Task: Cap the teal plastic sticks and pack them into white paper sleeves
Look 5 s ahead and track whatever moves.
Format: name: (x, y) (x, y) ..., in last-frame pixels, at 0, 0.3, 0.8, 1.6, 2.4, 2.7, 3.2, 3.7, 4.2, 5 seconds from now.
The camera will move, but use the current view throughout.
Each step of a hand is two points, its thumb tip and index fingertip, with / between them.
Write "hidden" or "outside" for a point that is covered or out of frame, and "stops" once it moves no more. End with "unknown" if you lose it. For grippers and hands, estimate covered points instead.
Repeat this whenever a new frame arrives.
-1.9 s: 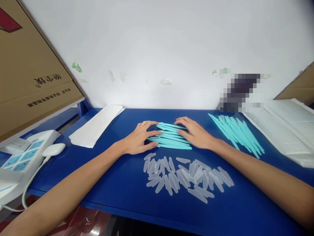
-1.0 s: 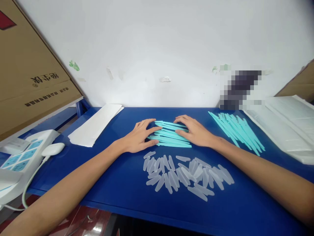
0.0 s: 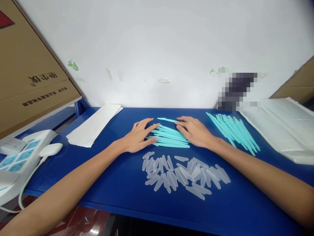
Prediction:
teal plastic stick: (171, 121) (202, 124) (211, 125) (211, 125) (211, 125) (211, 125) (211, 125) (211, 125) (211, 125) hidden
left hand: (157, 141)/(161, 124) (156, 140)/(161, 124) (152, 134)/(155, 135) (162, 155)/(169, 142) (161, 151)/(167, 139) (161, 147)/(166, 134) (161, 146)/(165, 134) (160, 144)/(163, 129) (160, 146)/(164, 131) (155, 152)/(144, 153)
right hand: (178, 126)/(175, 125) (203, 133)/(209, 141) (177, 134)/(177, 134) (174, 138)/(175, 138) (175, 139)/(172, 140) (176, 134)/(173, 137) (176, 137)/(172, 137) (176, 135)/(172, 136) (177, 132)/(172, 131) (175, 144)/(172, 143)

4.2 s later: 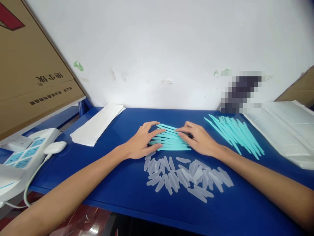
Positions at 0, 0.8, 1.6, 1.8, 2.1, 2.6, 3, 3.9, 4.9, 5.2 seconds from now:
teal plastic stick: (172, 149) (171, 145) (173, 140) (179, 144) (178, 148) (173, 149) (174, 151) stops
translucent plastic cap: hidden hidden (149, 149) (154, 154) (155, 150) (157, 150) stops
translucent plastic cap: hidden hidden hidden (149, 161) (149, 161) (149, 161) (149, 161) (142, 140) (150, 143) (155, 143)
left hand: (162, 147)/(166, 132) (157, 152)/(146, 153) (154, 152)/(149, 151) (157, 156)/(153, 154) (159, 151)/(153, 152) (160, 151)/(156, 152) (158, 150)/(149, 150) (144, 143)/(141, 142) (154, 146)/(146, 146) (158, 146)/(149, 146)
right hand: (179, 133)/(174, 132) (176, 145)/(174, 144) (186, 142)/(190, 144) (187, 146)/(191, 149) (188, 148)/(192, 151) (180, 149)/(186, 154) (178, 144)/(182, 147) (182, 142)/(188, 145) (186, 144)/(186, 147) (183, 144)/(187, 147)

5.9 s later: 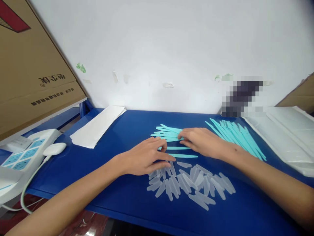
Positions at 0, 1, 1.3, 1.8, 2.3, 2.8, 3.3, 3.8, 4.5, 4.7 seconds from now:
teal plastic stick: hidden (173, 136) (175, 139) (174, 141) (175, 138) (172, 142) (174, 145) stops
translucent plastic cap: (172, 167) (148, 125) (154, 142) (155, 141) (157, 142) (156, 143) hidden hidden (158, 145) (158, 145)
translucent plastic cap: hidden (168, 169) (168, 169) (168, 169) (168, 169) (168, 169) (168, 169) (172, 173) (155, 138) (155, 140)
left hand: (170, 166)/(175, 161) (151, 125)/(149, 125) (155, 140)/(155, 142) (155, 144)/(155, 144) (156, 145)/(155, 145) (159, 145)/(156, 145) (164, 158)/(168, 155) (170, 170)/(170, 170) (153, 140)/(156, 139) (153, 142)/(154, 142)
right hand: (183, 141)/(180, 141) (194, 139)/(196, 140) (191, 142)/(196, 145) (189, 142)/(194, 146) (192, 139)/(194, 142) (185, 143)/(187, 147) (183, 138)/(182, 139) (183, 134)/(185, 137) (193, 139)/(194, 143) (191, 138)/(194, 142)

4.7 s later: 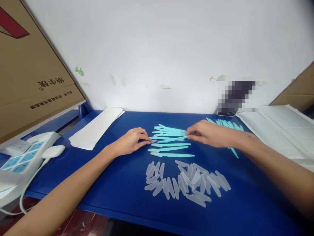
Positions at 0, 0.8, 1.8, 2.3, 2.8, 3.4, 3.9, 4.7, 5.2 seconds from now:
translucent plastic cap: (162, 170) (162, 170) (162, 172) (165, 158) (152, 137) (154, 138) (155, 139) stops
translucent plastic cap: hidden hidden hidden hidden (150, 171) (150, 171) (150, 171) (154, 136) (153, 132)
left hand: (150, 143)/(152, 143) (155, 142)/(156, 144) (164, 173)/(165, 173) (164, 156)/(161, 157) (152, 137)/(152, 138) (154, 138)/(153, 140) (156, 140)/(156, 140) (155, 139)/(153, 140) (153, 133)/(152, 134)
right hand: (188, 138)/(190, 142) (179, 141)/(182, 145) (181, 138)/(182, 142) (187, 136)/(192, 139) (188, 139)/(191, 142) (182, 137)/(183, 141) (183, 135)/(182, 137) (184, 135)/(190, 138) (183, 132)/(186, 135)

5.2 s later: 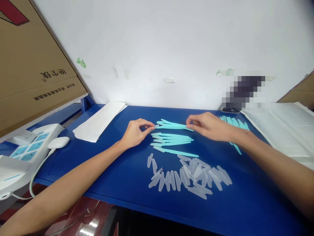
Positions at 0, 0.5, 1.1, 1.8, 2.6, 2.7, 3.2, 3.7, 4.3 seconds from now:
teal plastic stick: (173, 127) (172, 132) stops
teal plastic stick: hidden hidden (175, 124) (174, 116) (170, 122) (170, 123) (170, 123) (171, 131) (171, 131)
translucent plastic cap: (156, 127) (158, 131) (157, 133) stops
translucent plastic cap: (150, 160) (150, 160) (150, 160) (148, 157) (146, 119) (148, 118) (149, 120) (154, 131) (157, 129)
left hand: (155, 128)/(155, 128) (158, 131)/(158, 132) (161, 154)/(164, 153) (149, 157)/(150, 157) (146, 116)/(145, 117) (146, 118)/(145, 118) (148, 119)/(147, 119) (155, 132)/(154, 132) (154, 167)/(160, 162)
right hand: (186, 127)/(189, 130) (181, 130)/(185, 134) (187, 128)/(191, 128) (188, 121)/(189, 124) (184, 127)/(187, 132) (184, 128)/(187, 133) (185, 127)/(188, 132) (184, 129)/(185, 132) (187, 128)/(188, 130)

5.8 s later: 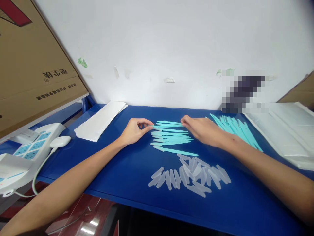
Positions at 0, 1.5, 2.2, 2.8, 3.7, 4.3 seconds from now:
translucent plastic cap: hidden (174, 150) (153, 120) (153, 120) (156, 124) (158, 126)
left hand: (154, 127)/(154, 127) (171, 148)/(171, 148) (152, 123)/(152, 123) (153, 124)/(153, 121) (154, 125)/(156, 123) (162, 134)/(166, 130)

